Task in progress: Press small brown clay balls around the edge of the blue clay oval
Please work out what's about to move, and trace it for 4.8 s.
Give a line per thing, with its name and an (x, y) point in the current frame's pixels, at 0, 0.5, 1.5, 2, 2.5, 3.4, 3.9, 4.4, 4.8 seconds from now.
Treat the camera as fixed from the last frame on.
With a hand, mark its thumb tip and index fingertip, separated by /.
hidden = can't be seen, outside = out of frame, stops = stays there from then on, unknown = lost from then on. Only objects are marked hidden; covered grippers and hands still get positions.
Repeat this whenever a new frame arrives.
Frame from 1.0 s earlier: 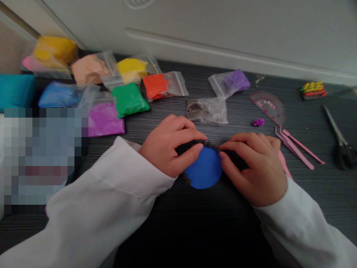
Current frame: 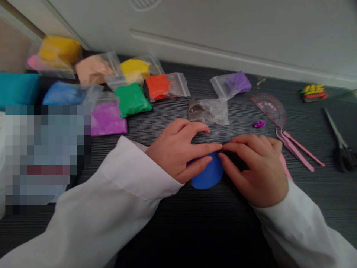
small brown clay ball: hidden (246, 151) (244, 149) (267, 146) (237, 208) (235, 203) (235, 207) (226, 212) (231, 215)
left hand: (209, 160)/(222, 146) (205, 154)/(217, 137) (199, 144)/(205, 131) (198, 141)/(203, 130) (197, 134)/(199, 126) stops
right hand: (224, 157)/(222, 149) (256, 154)/(253, 144) (250, 156)/(245, 149) (271, 156)/(261, 141) (245, 217)/(235, 204) (241, 229)/(239, 204) (240, 233)/(235, 209) (238, 236)/(230, 213) (246, 220)/(255, 199)

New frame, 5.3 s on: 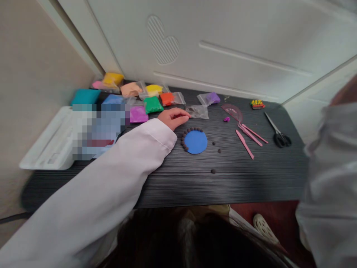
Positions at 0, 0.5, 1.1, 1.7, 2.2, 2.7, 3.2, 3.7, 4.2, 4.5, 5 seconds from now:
left hand: (190, 118)/(190, 117) (158, 95)/(170, 97) (153, 93)/(169, 96) stops
right hand: (256, 128)/(241, 114) (243, 161)/(238, 122) (193, 210)/(175, 177) (197, 195)/(185, 165) (199, 184)/(193, 155) (200, 179)/(196, 151) unknown

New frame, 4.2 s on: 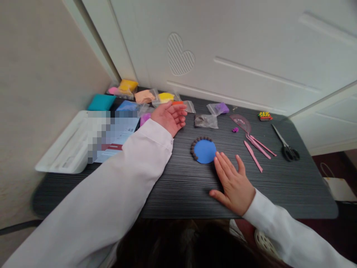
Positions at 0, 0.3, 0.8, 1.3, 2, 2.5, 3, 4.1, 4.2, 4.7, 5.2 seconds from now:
small brown clay ball: (224, 183) (224, 183) (224, 183) (224, 183) (224, 183) (224, 183) (224, 183) (224, 183) (224, 183) (227, 181) (230, 177)
right hand: (208, 192)/(212, 159) (202, 186)/(208, 153) (205, 180)/(212, 150) (206, 179)/(212, 150) (199, 198)/(201, 166) (197, 198)/(198, 166) (197, 196)/(197, 165) (240, 192)/(238, 178) (231, 195)/(230, 180) (228, 187)/(225, 179) (232, 182)/(225, 172)

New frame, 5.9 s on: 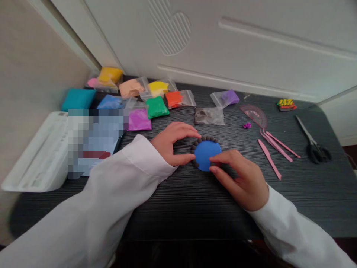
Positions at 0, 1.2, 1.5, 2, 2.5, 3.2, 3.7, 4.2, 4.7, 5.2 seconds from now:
small brown clay ball: (212, 164) (203, 168) (204, 167) (202, 169) (201, 169) (207, 167) (212, 172) (213, 167) (218, 167) (214, 166)
left hand: (194, 158)/(201, 139) (194, 167)/(199, 163) stops
right hand: (215, 172)/(211, 163) (209, 174)/(203, 167) (209, 172)/(202, 165) (208, 175)/(201, 169) (207, 175)/(200, 168) (213, 174)/(204, 164) (213, 181)/(213, 170) (217, 172)/(213, 165) (219, 173)/(222, 165) (216, 173)/(214, 162)

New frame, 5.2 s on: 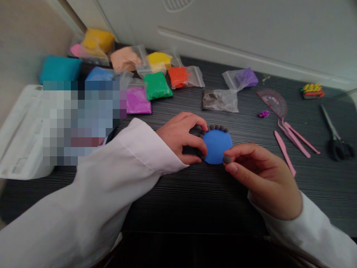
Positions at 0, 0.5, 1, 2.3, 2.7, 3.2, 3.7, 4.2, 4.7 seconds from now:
small brown clay ball: (226, 160) (213, 159) (215, 158) (209, 161) stops
left hand: (200, 159)/(206, 154) (207, 161)/(208, 154) (211, 158)/(213, 155) (201, 159)/(207, 152) (201, 159)/(205, 153) stops
right hand: (229, 168)/(226, 156) (216, 169)/(214, 160) (218, 167)/(217, 160) (215, 168)/(211, 162) stops

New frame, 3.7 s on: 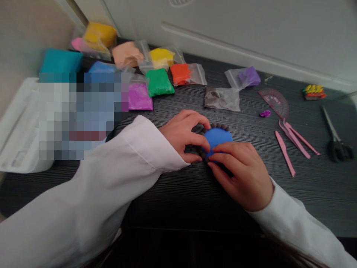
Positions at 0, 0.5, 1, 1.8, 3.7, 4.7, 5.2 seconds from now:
right hand: (214, 166)/(210, 160) (214, 167)/(208, 160) (214, 167)/(209, 161) (214, 166)/(209, 160) (291, 154)/(292, 128) (211, 166)/(211, 159) (211, 166)/(209, 160)

